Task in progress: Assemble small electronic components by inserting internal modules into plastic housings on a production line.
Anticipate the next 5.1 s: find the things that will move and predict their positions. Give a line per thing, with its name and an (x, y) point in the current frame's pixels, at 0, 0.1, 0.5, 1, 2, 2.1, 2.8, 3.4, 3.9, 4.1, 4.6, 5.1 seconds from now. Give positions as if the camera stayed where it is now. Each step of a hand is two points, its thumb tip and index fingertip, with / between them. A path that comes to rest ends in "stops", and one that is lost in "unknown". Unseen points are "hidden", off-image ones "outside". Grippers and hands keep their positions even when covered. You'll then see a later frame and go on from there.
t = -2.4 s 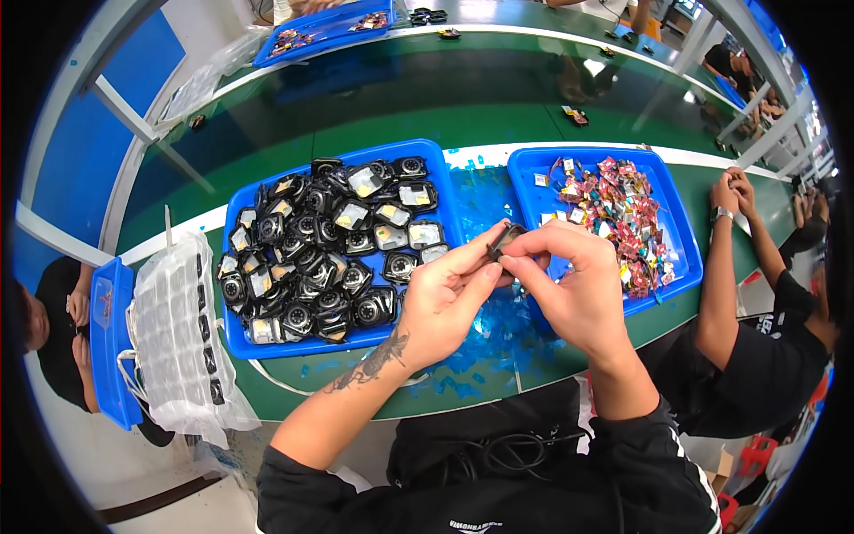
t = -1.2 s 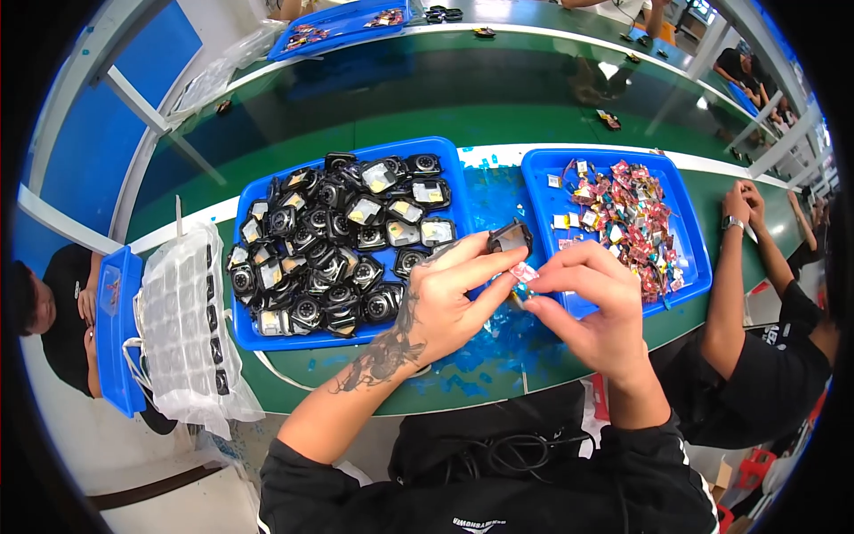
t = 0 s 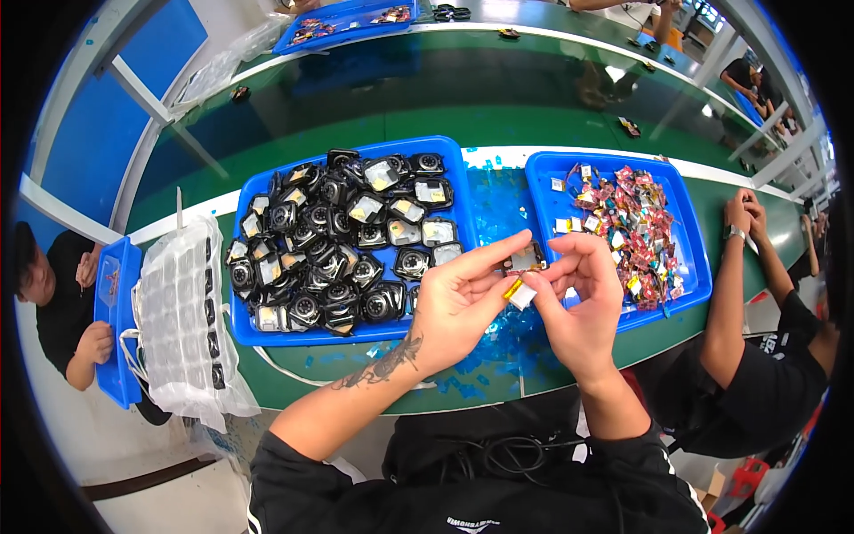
black plastic housing: (523, 258) (518, 255) (512, 258) (502, 257) (527, 120) (523, 119) (534, 129) (592, 131) stops
red circuit module with battery: (520, 290) (517, 290) (514, 294) (501, 291) (519, 112) (515, 112) (527, 121) (587, 124) stops
black plastic housing: hidden hidden hidden hidden hidden hidden hidden hidden (413, 222) (468, 249) (456, 244) (495, 257)
left hand: (515, 282)/(522, 234) (513, 280)/(519, 229) (509, 271)/(514, 238) (499, 258)/(507, 244) (420, 300)/(435, 284) (412, 386)/(424, 375) unknown
right hand: (528, 278)/(553, 244) (528, 275)/(556, 233) (522, 280)/(543, 222) (520, 276)/(539, 222) (525, 128)/(531, 112) (526, 128)/(533, 112) (532, 133)/(541, 111) (411, 185)/(411, 159) (419, 242)/(395, 197) (484, 264)/(486, 202) (637, 223)/(645, 215) (543, 277)/(545, 265)

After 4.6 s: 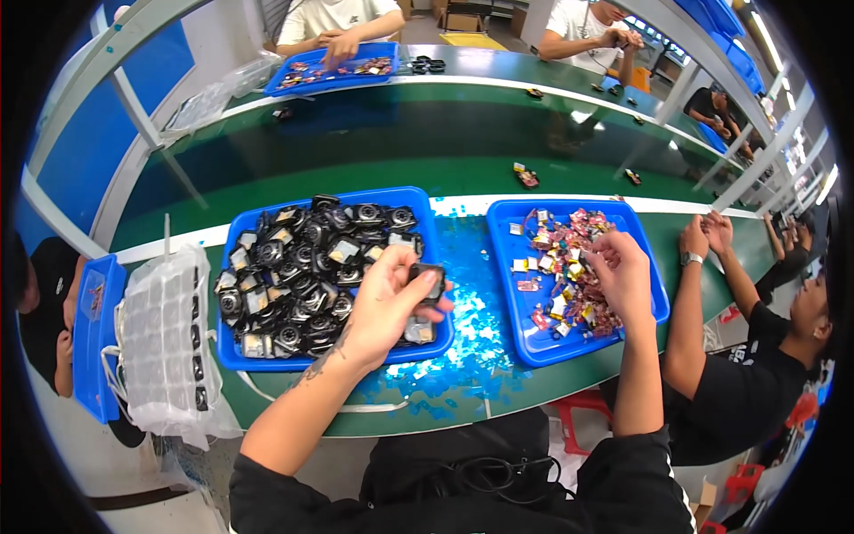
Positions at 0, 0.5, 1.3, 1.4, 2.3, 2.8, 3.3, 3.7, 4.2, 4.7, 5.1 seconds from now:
black plastic housing: (427, 282) (459, 292) (440, 293) (441, 295) (443, 288) (477, 290) (474, 292) (480, 299) (470, 282) (473, 285) (478, 296)
red circuit module with battery: hidden (491, 338) (474, 319) (473, 321) (440, 311) (466, 324) (467, 331) (470, 338) (463, 319) (477, 318) (486, 324)
left hand: (434, 273)/(428, 266) (485, 335)/(491, 310) (469, 316)/(469, 312) (471, 314)/(471, 311) (432, 287)/(437, 266) (463, 311)/(467, 281) (464, 315)/(470, 284) (467, 324)/(475, 292) (452, 295)/(456, 270) (461, 320)/(480, 293) (467, 326)/(478, 303)
right hand: (594, 258)/(600, 250) (504, 308)/(505, 298) (497, 306)/(496, 297) (501, 302)/(493, 287) (458, 320)/(453, 305) (482, 304)/(488, 294) (480, 307)/(485, 302) (489, 313)/(498, 309) (471, 334)/(508, 290) (503, 310)/(498, 299) (506, 321)/(504, 312)

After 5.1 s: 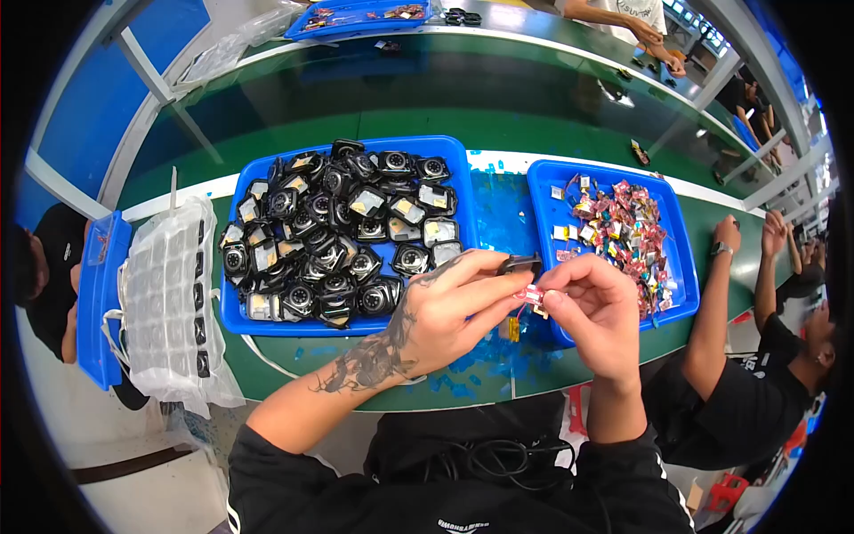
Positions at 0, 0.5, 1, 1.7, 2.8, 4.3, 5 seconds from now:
black plastic housing: (520, 266) (522, 272) (520, 271) (513, 116) (623, 147) stops
red circuit module with battery: (528, 300) (515, 274) (510, 275) (502, 116) (567, 119) stops
black plastic housing: hidden hidden hidden hidden (430, 235) (471, 249) (487, 235)
red circuit module with battery: hidden hidden hidden hidden hidden (505, 262) (521, 270)
left hand: (504, 298)/(520, 273) (514, 295)/(525, 266) (510, 291)/(522, 250) (515, 311)/(499, 229) (447, 227)/(459, 218) (503, 279)/(499, 264) (489, 256)/(505, 243)
right hand: (549, 298)/(547, 287) (527, 296)/(548, 277) (522, 285)/(547, 258) (516, 134)/(528, 110) (569, 179)/(574, 171) (514, 267)/(523, 259) (540, 275)/(539, 255)

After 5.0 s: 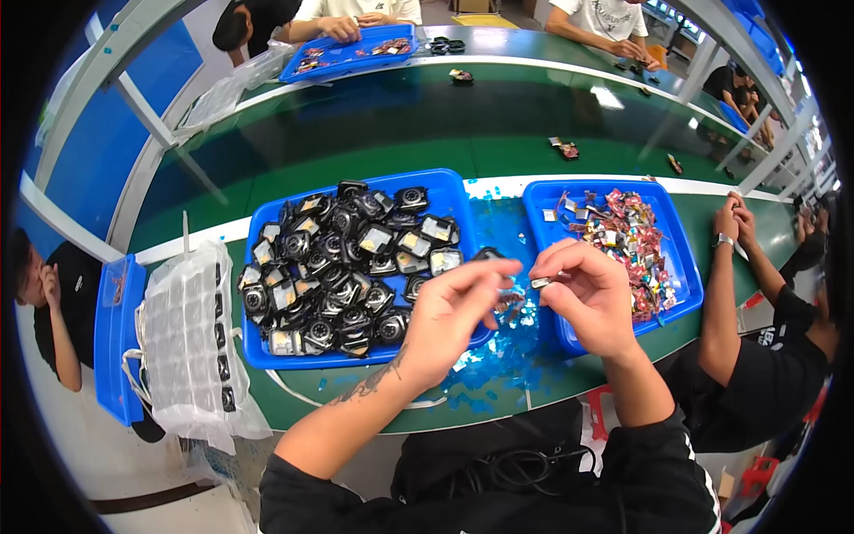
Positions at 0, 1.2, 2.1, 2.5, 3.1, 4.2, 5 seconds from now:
black plastic housing: (488, 260) (515, 276) (523, 283) (537, 301) (495, 262) (509, 286) (505, 277)
red circuit module with battery: (523, 290) (517, 316) (522, 324) (530, 335) (503, 297) (518, 303) (488, 299)
left hand: (492, 280)/(506, 266) (506, 303)/(510, 266) (507, 312)/(511, 273) (512, 327)/(525, 285) (475, 271)/(469, 229) (514, 308)/(519, 294) (508, 301)/(499, 248)
right hand: (541, 292)/(538, 274) (521, 296)/(522, 285) (522, 300)/(530, 297) (523, 314)/(556, 281) (524, 316)/(528, 273) (537, 301)/(533, 297) (514, 295)/(529, 257)

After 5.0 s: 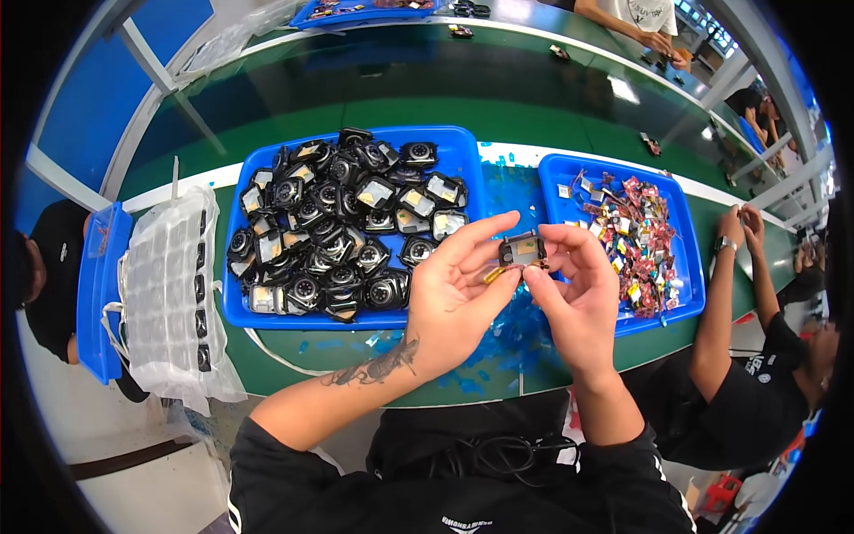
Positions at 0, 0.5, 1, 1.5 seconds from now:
black plastic housing: (523, 250) (530, 104) (543, 111) (556, 119)
red circuit module with battery: (502, 271) (516, 104) (531, 108) (545, 113)
left hand: (518, 276)/(515, 216) (520, 285)/(486, 200) (530, 320)/(537, 265) (426, 220)/(383, 176)
right hand: (524, 271)/(544, 232) (531, 120)/(545, 97) (503, 110)/(505, 92) (437, 164)/(449, 161)

